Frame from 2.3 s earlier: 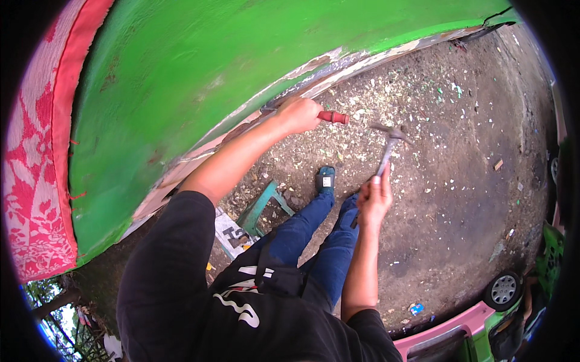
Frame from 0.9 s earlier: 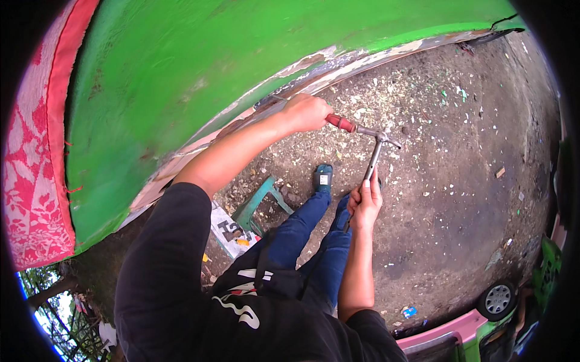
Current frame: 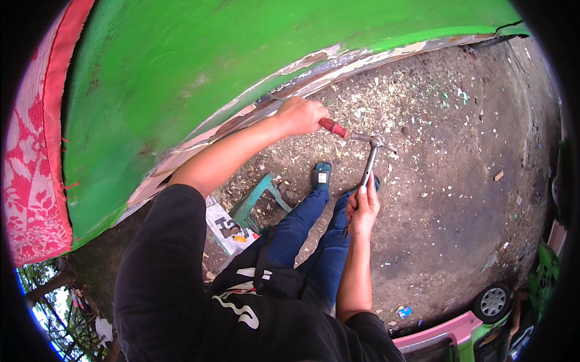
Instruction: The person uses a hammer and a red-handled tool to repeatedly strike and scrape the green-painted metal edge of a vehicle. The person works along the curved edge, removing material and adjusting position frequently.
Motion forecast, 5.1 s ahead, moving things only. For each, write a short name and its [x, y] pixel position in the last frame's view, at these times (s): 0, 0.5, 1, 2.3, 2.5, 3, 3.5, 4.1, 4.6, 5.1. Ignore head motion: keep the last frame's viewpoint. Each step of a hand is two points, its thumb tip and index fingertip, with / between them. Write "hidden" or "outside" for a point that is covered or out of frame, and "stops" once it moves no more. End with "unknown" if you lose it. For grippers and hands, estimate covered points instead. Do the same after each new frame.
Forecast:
metal hammer: [371, 162] [376, 171] [356, 187] [358, 190] [363, 178] [364, 173] [386, 162] [403, 170] [362, 159] [385, 160]
red-handled screwdriver: [326, 123] [302, 141] [291, 145] [296, 144] [296, 147] [304, 133] [311, 120] [312, 124] stops
left hand: [322, 121]/[320, 121] [314, 132]/[294, 133] [303, 133]/[286, 135] [303, 137]/[293, 136] [301, 141]/[293, 140] [301, 135]/[299, 133] [308, 125]/[304, 125] stops
right hand: [363, 186]/[370, 171] [368, 196]/[376, 180] [351, 219]/[359, 199] [347, 215]/[356, 200] [355, 208]/[363, 193] [357, 200]/[363, 186] [373, 189]/[383, 175] [384, 196]/[400, 182] [352, 189]/[369, 174] [362, 184]/[376, 172]

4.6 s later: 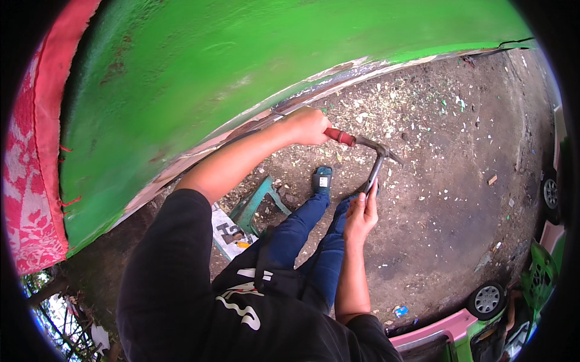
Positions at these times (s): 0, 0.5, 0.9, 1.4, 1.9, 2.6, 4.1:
metal hammer: [376, 167] [397, 169] [389, 178] [355, 160] [378, 153] [399, 173] [379, 167]
red-handled screwdriver: [331, 132] [330, 130] [326, 140] [331, 117] [332, 119] [332, 135] [329, 125]
left hand: [323, 137]/[320, 136] [324, 135]/[319, 135] [319, 146]/[312, 143] [327, 127]/[317, 126] [327, 127]/[320, 126] [334, 147]/[335, 135] [324, 131]/[322, 126]
right hand: [367, 196]/[382, 183] [375, 192]/[388, 179] [376, 202]/[387, 188] [358, 189]/[368, 175] [371, 180]/[380, 166] [385, 196]/[397, 182] [368, 182]/[377, 170]

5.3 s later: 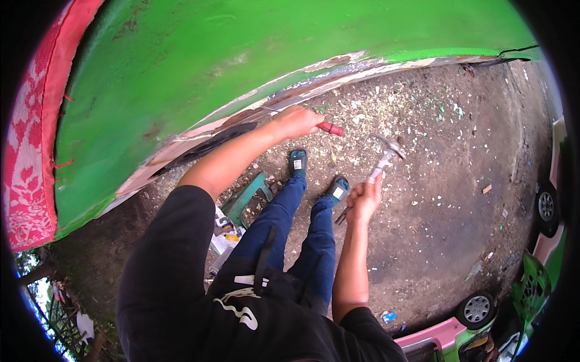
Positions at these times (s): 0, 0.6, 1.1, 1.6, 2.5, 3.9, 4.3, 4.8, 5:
metal hammer: [382, 166] [377, 168] [368, 171] [359, 168] [352, 162] [401, 180] [366, 160] [372, 166] [396, 177]
right hand: [368, 180]/[378, 169] [368, 185]/[375, 175] [360, 185]/[367, 177] [353, 184]/[360, 175] [349, 180]/[356, 170] [376, 191]/[387, 183] [362, 181]/[371, 172] [358, 182]/[368, 173] [370, 185]/[381, 178]

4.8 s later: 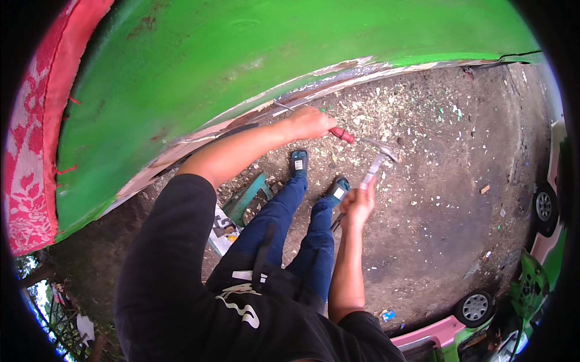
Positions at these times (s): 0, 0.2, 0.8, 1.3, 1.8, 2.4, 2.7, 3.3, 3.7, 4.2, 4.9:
metal hammer: [374, 168] [398, 179] [375, 163] [346, 166] [378, 174] [378, 177] [378, 183] [366, 171] [383, 170] stops
red-handled screwdriver: [333, 129] [333, 129] [332, 124] [329, 123] [330, 135] [325, 142] [329, 135] [334, 129] [335, 126] [333, 126] [330, 125]
right hand: [361, 184]/[371, 175] [373, 187]/[383, 180] [366, 182]/[373, 170] [345, 188]/[354, 177] [367, 192]/[374, 181] [368, 198]/[376, 186] [363, 201]/[373, 191] [358, 191]/[367, 181] [365, 184]/[373, 176] [361, 184]/[369, 174] [360, 184]/[368, 174]

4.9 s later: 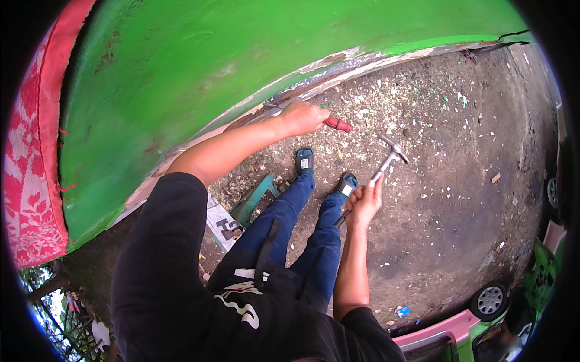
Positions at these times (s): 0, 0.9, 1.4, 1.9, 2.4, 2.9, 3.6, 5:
metal hammer: [386, 165] [423, 231] [416, 241] [440, 204] [437, 213] [473, 141] [402, 135] [329, 173]
red-handled screwdriver: [328, 121] [324, 174] [312, 177] [287, 148] [281, 131] [280, 139] [267, 244] [230, 170]
left hand: [323, 122]/[319, 117] [322, 181]/[318, 173] [303, 185]/[315, 172] [283, 158]/[290, 142] [273, 141]/[279, 124] [276, 143]/[278, 131] [272, 241]/[265, 238] [231, 156]/[229, 160]
right hand: [363, 180]/[371, 170] [409, 254]/[410, 243] [401, 274]/[409, 250] [425, 240]/[428, 236] [420, 253]/[424, 254] [462, 175]/[463, 195] [427, 162]/[434, 165] [357, 219]/[379, 230]

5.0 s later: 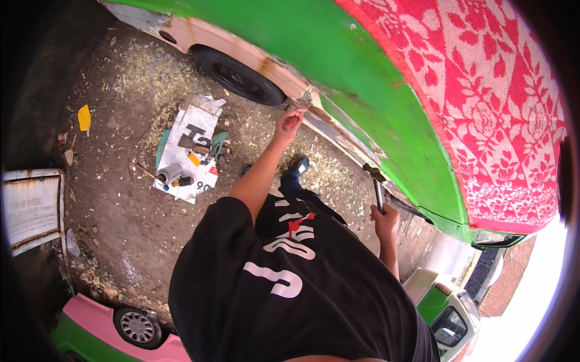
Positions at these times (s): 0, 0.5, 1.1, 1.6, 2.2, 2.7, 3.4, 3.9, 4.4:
metal hammer: [377, 186] [381, 166] [325, 138] [324, 131] [352, 141] [349, 141] [295, 122] [287, 125] [281, 124]
red-handled screwdriver: [290, 122] [286, 118] [298, 112] [299, 121] [283, 115] [280, 112] [293, 106] [285, 105] [285, 105]
left hand: [303, 120]/[302, 120] [299, 119]/[298, 118] [307, 111]/[308, 110] [303, 126]/[306, 121] [299, 112]/[296, 112] [296, 111]/[295, 110] [303, 105]/[302, 104] stops
right hand: [374, 206]/[374, 215] [382, 185]/[387, 193] [339, 158]/[339, 144] [341, 155]/[337, 135] [364, 164]/[365, 151] [362, 164]/[363, 151] [323, 143]/[309, 127] [323, 145]/[309, 127] [317, 146]/[304, 129]

